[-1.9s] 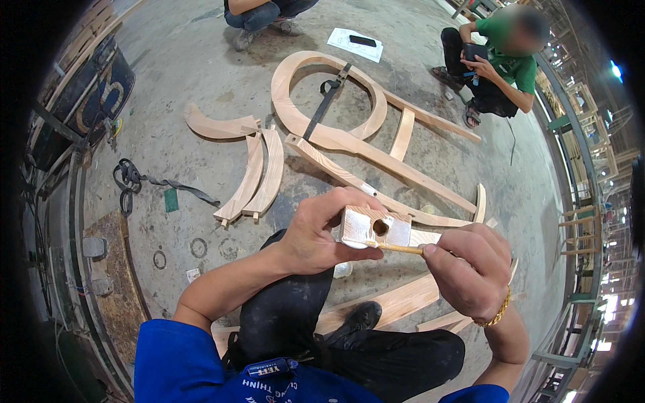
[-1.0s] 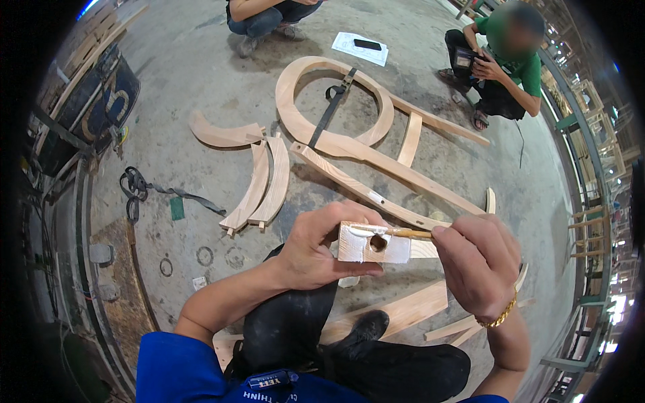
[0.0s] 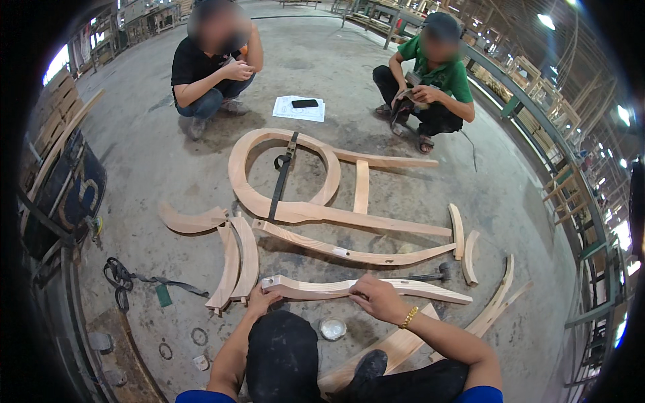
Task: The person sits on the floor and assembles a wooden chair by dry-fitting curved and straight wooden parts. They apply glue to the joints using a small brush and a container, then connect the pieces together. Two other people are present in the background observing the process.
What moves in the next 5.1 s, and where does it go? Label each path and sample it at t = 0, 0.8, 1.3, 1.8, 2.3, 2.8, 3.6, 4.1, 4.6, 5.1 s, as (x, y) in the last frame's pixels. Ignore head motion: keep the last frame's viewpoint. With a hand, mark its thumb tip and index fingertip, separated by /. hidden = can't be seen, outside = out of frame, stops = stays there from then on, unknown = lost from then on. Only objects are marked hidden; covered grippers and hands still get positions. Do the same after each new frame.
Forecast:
thin wooden glue brush: (358, 294) (357, 274) (395, 92) (422, 187) (393, 219) (383, 285) (382, 298) (367, 298) (373, 294) (369, 301)
long curved wooden chair leg: (348, 288) (370, 287) stops
glue cup with handle: (333, 328) (333, 328) (333, 328) (333, 328) (333, 328) (337, 288) (329, 280) (326, 279) (329, 280) (331, 284)
left hand: (280, 289)/(276, 279) (300, 309)/(292, 293) (298, 337)/(296, 313) (317, 344)/(311, 328) (321, 329)/(319, 333) (307, 303)/(313, 301) (294, 300)/(293, 292) (293, 306)/(289, 287) (301, 302)/(307, 300) (306, 306)/(309, 298)
right hand: (352, 297)/(353, 291) (353, 277)/(353, 272) (391, 127)/(375, 97) (429, 170)/(395, 172) (402, 246)/(391, 225) (394, 287)/(393, 280) (393, 299)/(393, 288) (373, 303)/(374, 295) (377, 299)/(378, 294) (368, 302)/(372, 301)

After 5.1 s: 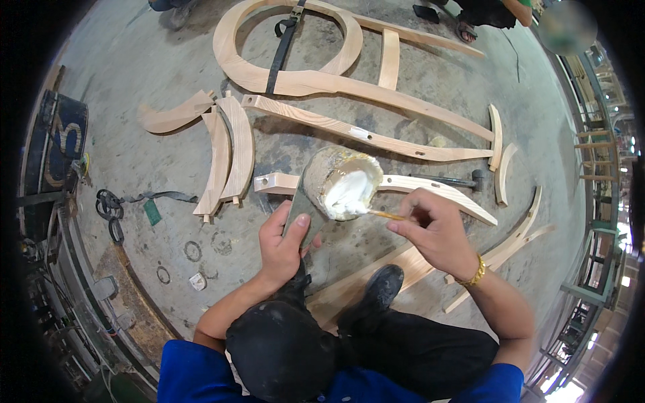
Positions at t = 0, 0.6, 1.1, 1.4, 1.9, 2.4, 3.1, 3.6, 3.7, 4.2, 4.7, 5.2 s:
thin wooden glue brush: (397, 218) (418, 215) (438, 200) (545, 192) (603, 218) (578, 180) (537, 171) (554, 183) (543, 203) (536, 239) (521, 256) (519, 255)
long curved wooden chair leg: (363, 135) (363, 135) (381, 138) (457, 153) (500, 190) (494, 201) (477, 180) (507, 216) (488, 185) (508, 208) (510, 208) (506, 214)
glue cup with handle: (343, 183) (331, 234) stops
left hand: (305, 216)/(311, 201) (313, 203)/(307, 186) (272, 112)/(267, 93) (373, 118)/(365, 75) (490, 174)/(473, 120) (473, 157)/(450, 114) (458, 168)/(444, 113) (439, 235)/(476, 186) (441, 208)/(466, 157) (466, 235)/(502, 186) (476, 237)/(508, 183) (470, 245)/(515, 195)
right hand: (396, 220)/(401, 218) (417, 220)/(416, 217) (443, 203)/(440, 198) (546, 205)/(541, 198) (608, 240)/(606, 229) (589, 213)/(578, 203) (551, 186)/(538, 188) (565, 196)/(556, 193) (554, 220)/(550, 214) (538, 256)/(546, 251) (517, 274)/(536, 271) (515, 276)/(536, 271)

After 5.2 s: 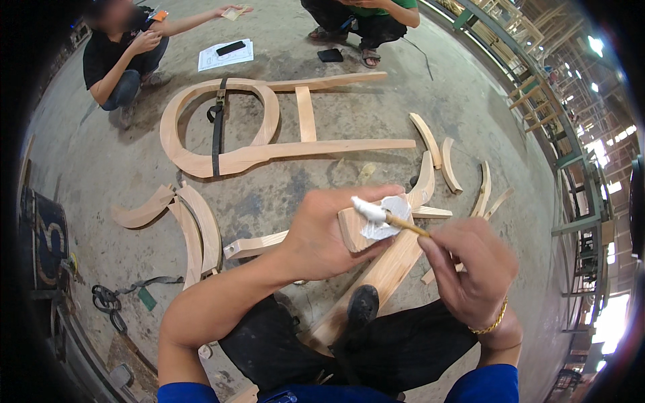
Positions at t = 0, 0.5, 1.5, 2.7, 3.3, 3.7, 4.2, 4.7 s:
thin wooden glue brush: (417, 231) (406, 258) (424, 226) (433, 228) (461, 217) (455, 217) (450, 225) (445, 231)
long curved wooden chair leg: (401, 207) (396, 208) (392, 204) (401, 217) (397, 214) (394, 204) (398, 215) (400, 225)
left hand: (384, 241)/(401, 190) (380, 245)/(396, 195) (365, 243)/(384, 195) (390, 249)/(406, 205) (386, 244)/(405, 197) (367, 242)/(386, 193) (383, 250)/(401, 202) (398, 251)/(411, 206)
right hand: (425, 248)/(436, 235) (414, 267)/(423, 256) (430, 234)/(440, 230) (482, 255)/(484, 245) (495, 232)/(500, 220) (457, 228)/(471, 214) (483, 243)/(489, 228) (490, 255)/(492, 244)

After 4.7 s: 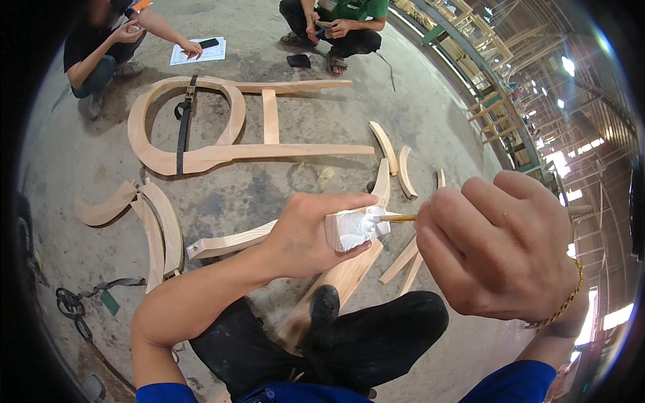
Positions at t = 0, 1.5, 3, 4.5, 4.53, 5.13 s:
thin wooden glue brush: (411, 218) (351, 191) (343, 211) (303, 277) (301, 280) (302, 245)
long curved wooden chair leg: (367, 219) (318, 197) (293, 229) (302, 257) (301, 258) (292, 255)
left hand: (365, 242)/(377, 202) (297, 221)/(305, 180) (287, 254)/(260, 229) (311, 280)/(280, 251) (311, 279)/(281, 250) (303, 279)/(272, 250)
right hand: (451, 237)/(453, 227) (361, 196)/(359, 195) (363, 214)/(368, 197) (327, 264)/(329, 278) (325, 268)/(328, 282) (340, 242)/(309, 256)

